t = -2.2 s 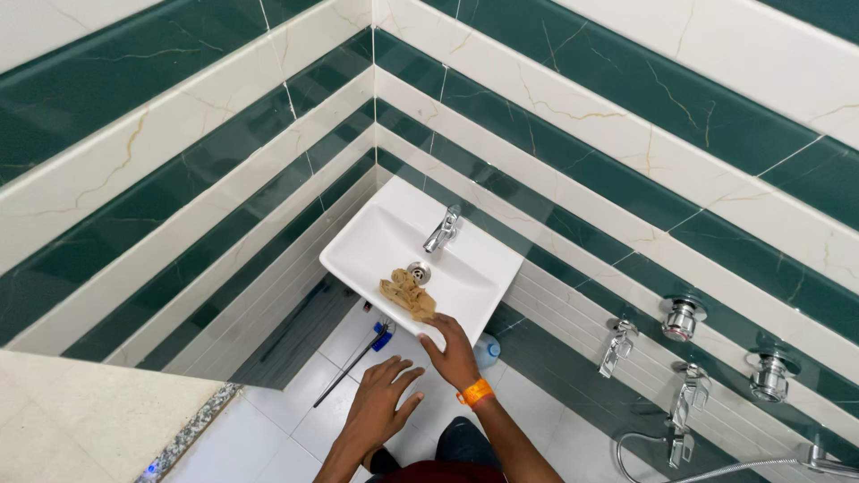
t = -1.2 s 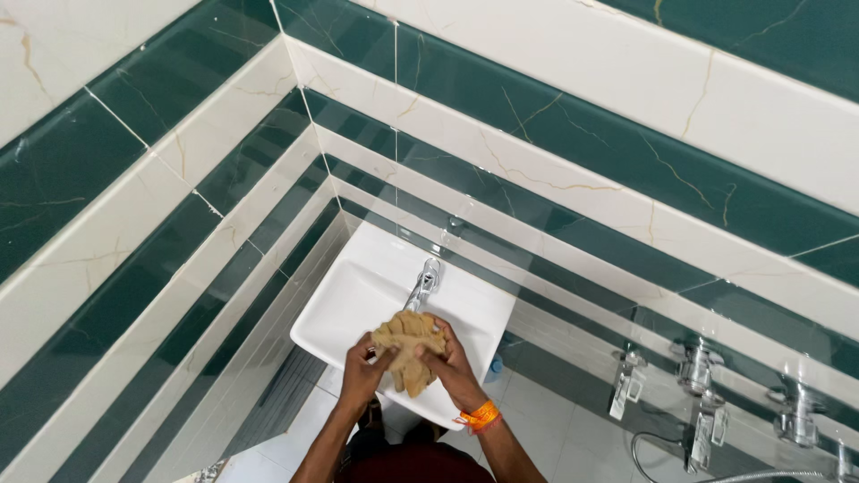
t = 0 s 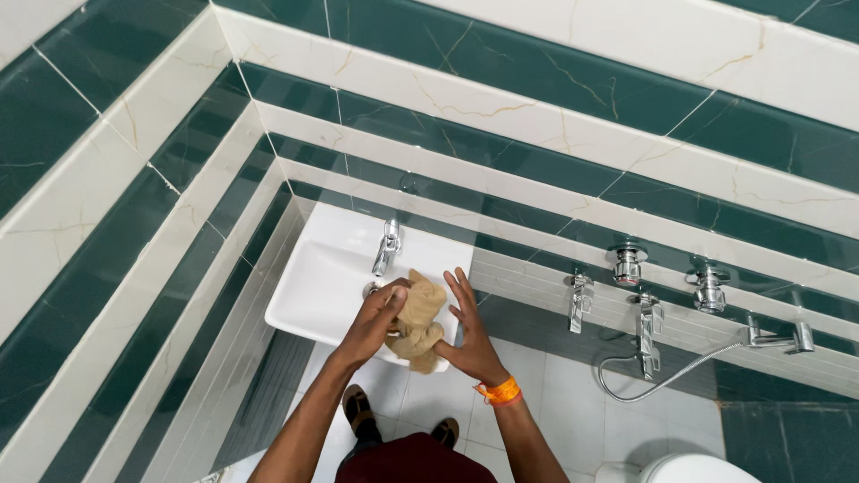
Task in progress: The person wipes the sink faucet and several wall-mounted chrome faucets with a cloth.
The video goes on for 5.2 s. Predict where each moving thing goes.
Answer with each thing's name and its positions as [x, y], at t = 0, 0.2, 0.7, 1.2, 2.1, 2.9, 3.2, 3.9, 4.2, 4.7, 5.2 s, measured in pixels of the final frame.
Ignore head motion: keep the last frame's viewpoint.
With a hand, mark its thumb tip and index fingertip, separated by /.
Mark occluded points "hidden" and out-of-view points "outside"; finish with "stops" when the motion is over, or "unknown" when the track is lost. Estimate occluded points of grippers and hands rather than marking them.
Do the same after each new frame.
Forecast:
tan cleaning cloth: [417, 319] [416, 333] [425, 293] [435, 329] [429, 270] [409, 306] [410, 310] [435, 341] [441, 240] [441, 270] [417, 368]
left hand: [400, 291]/[417, 295] [419, 331]/[422, 314] [394, 287]/[400, 259] [416, 320]/[419, 306] [388, 239]/[388, 237] [375, 271]/[365, 247] [351, 270]/[349, 272] [415, 330]/[416, 314] [401, 287]/[405, 252] [384, 259]/[417, 243] [357, 378]/[388, 371]
right hand: [424, 339]/[447, 278] [432, 342]/[426, 287] [464, 299]/[470, 265] [450, 329]/[440, 313] [502, 252]/[505, 246] [476, 287]/[471, 245] [478, 309]/[480, 301] [465, 344]/[453, 308] [502, 294]/[510, 272] [501, 270]/[497, 259] [464, 356]/[444, 352]

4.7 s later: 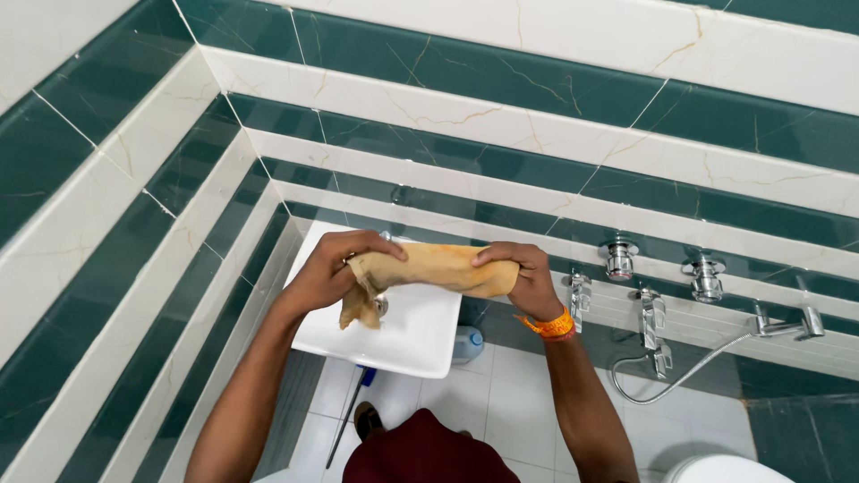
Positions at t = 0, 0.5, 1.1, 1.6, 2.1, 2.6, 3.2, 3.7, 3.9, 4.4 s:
tan cleaning cloth: [423, 270] [409, 369] [422, 262] [412, 282] [393, 330] [411, 330] [427, 301] [369, 300] stops
left hand: [367, 262]/[398, 244] [351, 382]/[382, 374] [432, 255]/[416, 226] [403, 283]/[412, 247] [350, 287]/[362, 255] [399, 301]/[406, 284] [389, 266]/[397, 231] [385, 270]/[395, 254] [389, 265]/[396, 248] [401, 258]/[399, 245]
right hand: [484, 268]/[479, 257] [454, 355]/[435, 352] [434, 270]/[431, 237] [431, 262]/[422, 243] [415, 334]/[409, 330] [423, 328]/[412, 295] [426, 297]/[435, 278] [396, 288]/[385, 282] [396, 287]/[384, 279] [388, 280]/[384, 275]

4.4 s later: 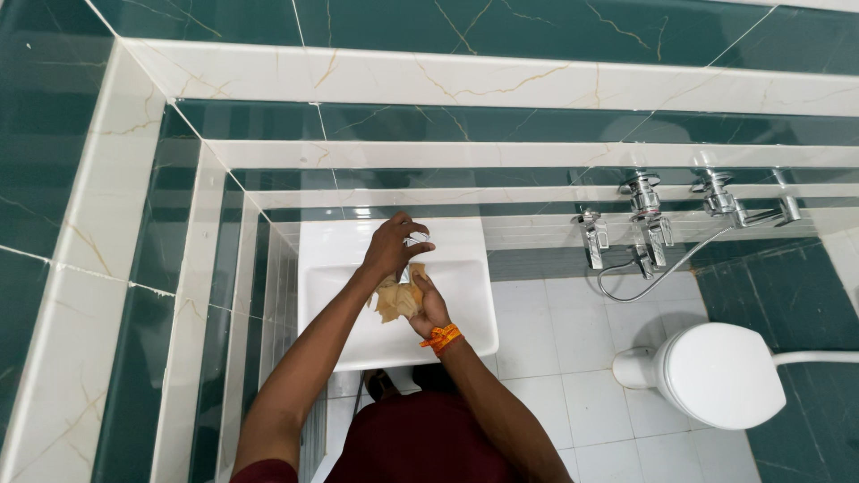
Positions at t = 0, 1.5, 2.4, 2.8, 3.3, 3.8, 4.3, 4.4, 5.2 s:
tan cleaning cloth: [399, 298] [402, 299] hidden hidden hidden [405, 302] [420, 305] [422, 307] [514, 330]
left hand: [432, 249]/[424, 236] [394, 251]/[387, 242] [389, 271]/[393, 270] [393, 274]/[412, 279] [393, 282]/[407, 286] [400, 285]/[408, 287] [404, 294]/[399, 294] [404, 296]/[399, 294] [487, 318]/[489, 289]
right hand: [417, 273]/[406, 267] [404, 271]/[392, 278] [394, 278]/[392, 288] [395, 279]/[391, 289] [394, 280]/[396, 292] [397, 277]/[396, 278] [424, 306]/[413, 286] [423, 306]/[415, 286] [529, 313]/[525, 305]

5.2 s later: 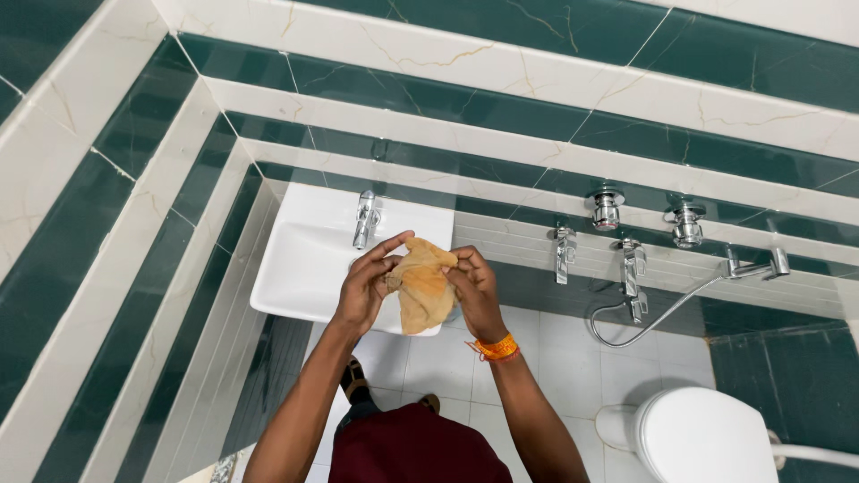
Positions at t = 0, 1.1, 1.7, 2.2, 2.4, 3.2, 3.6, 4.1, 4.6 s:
tan cleaning cloth: [423, 283] [410, 297] [435, 280] [457, 303] [448, 323] [407, 219] [419, 215] [437, 233] [429, 251]
left hand: [392, 260]/[408, 240] [411, 266]/[410, 272] [429, 273]/[429, 259] [429, 298]/[442, 300] [408, 314]/[426, 297] [414, 266]/[401, 240] [400, 228]/[407, 221] [413, 235]/[415, 222] [412, 237]/[412, 240]
right hand: [445, 273]/[443, 265] [408, 296]/[411, 280] [462, 270]/[439, 262] [485, 274]/[441, 270] [464, 299]/[430, 298] [410, 233]/[408, 200] [421, 229]/[431, 195] [433, 240]/[428, 228] [427, 259]/[426, 243]

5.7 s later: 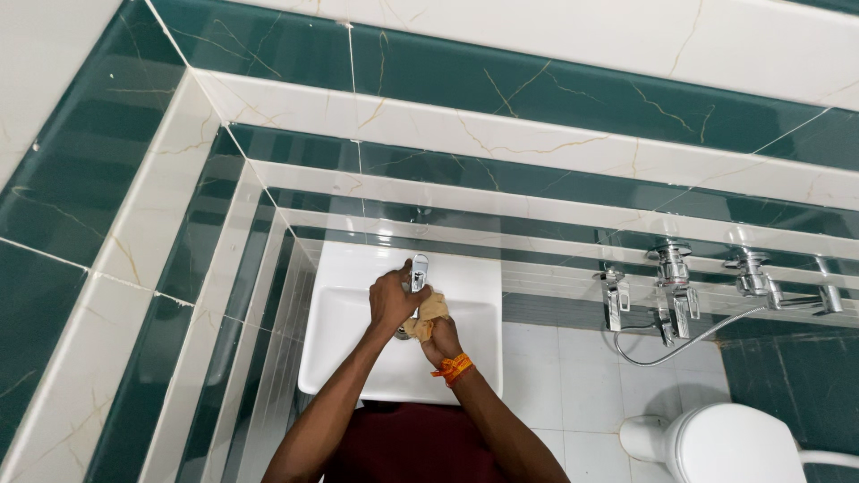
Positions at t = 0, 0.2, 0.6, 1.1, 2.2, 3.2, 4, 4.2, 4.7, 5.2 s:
tan cleaning cloth: [427, 315] [430, 309] [434, 283] [422, 292] [421, 317] [415, 330] [424, 308] [403, 322] [385, 342] [405, 302]
left hand: [429, 291]/[407, 262] [428, 293]/[406, 263] [395, 270]/[406, 266] [394, 271]/[400, 260] [381, 298]/[390, 289] [392, 315]/[398, 311] [373, 306]/[376, 299] [373, 308]/[379, 304] [374, 318]/[368, 330] [412, 307]/[406, 295]
right hand: [426, 315]/[421, 295] [429, 311]/[430, 286] [429, 296]/[443, 262] [419, 312]/[438, 269] [421, 325]/[418, 297] [423, 319]/[418, 309] [425, 297]/[416, 291] [414, 305]/[400, 300] [399, 330]/[386, 326] [459, 317]/[453, 312]

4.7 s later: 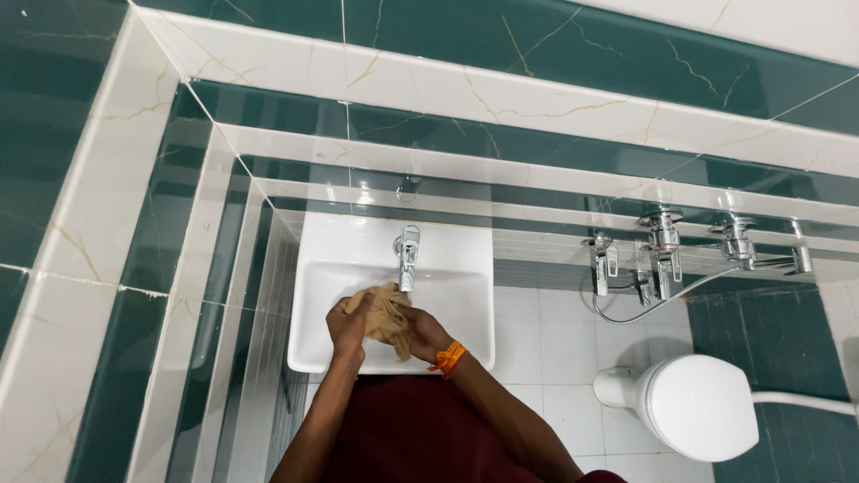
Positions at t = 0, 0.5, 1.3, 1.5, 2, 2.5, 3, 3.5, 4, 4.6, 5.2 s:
tan cleaning cloth: [384, 315] [404, 274] [392, 243] [395, 237] [431, 244] [421, 245] [417, 245] [409, 227] [406, 248] [377, 224] [429, 243]
left hand: [372, 291]/[365, 304] [411, 280]/[405, 268] [393, 226]/[402, 230] [405, 223]/[413, 226] [382, 241]/[385, 232] [407, 264]/[396, 236] [405, 268]/[398, 238] [410, 285]/[385, 239] [403, 291]/[380, 240] [389, 271]/[359, 244] [394, 241]/[400, 232]
right hand: [398, 304]/[384, 299] [459, 288]/[451, 283] [448, 282]/[443, 267] [426, 251]/[434, 230] [424, 261]/[425, 251] [410, 265]/[417, 254] [417, 249]/[416, 238] [412, 249]/[409, 232] [410, 256]/[404, 240] [389, 219]/[390, 213] [435, 230]/[429, 223]

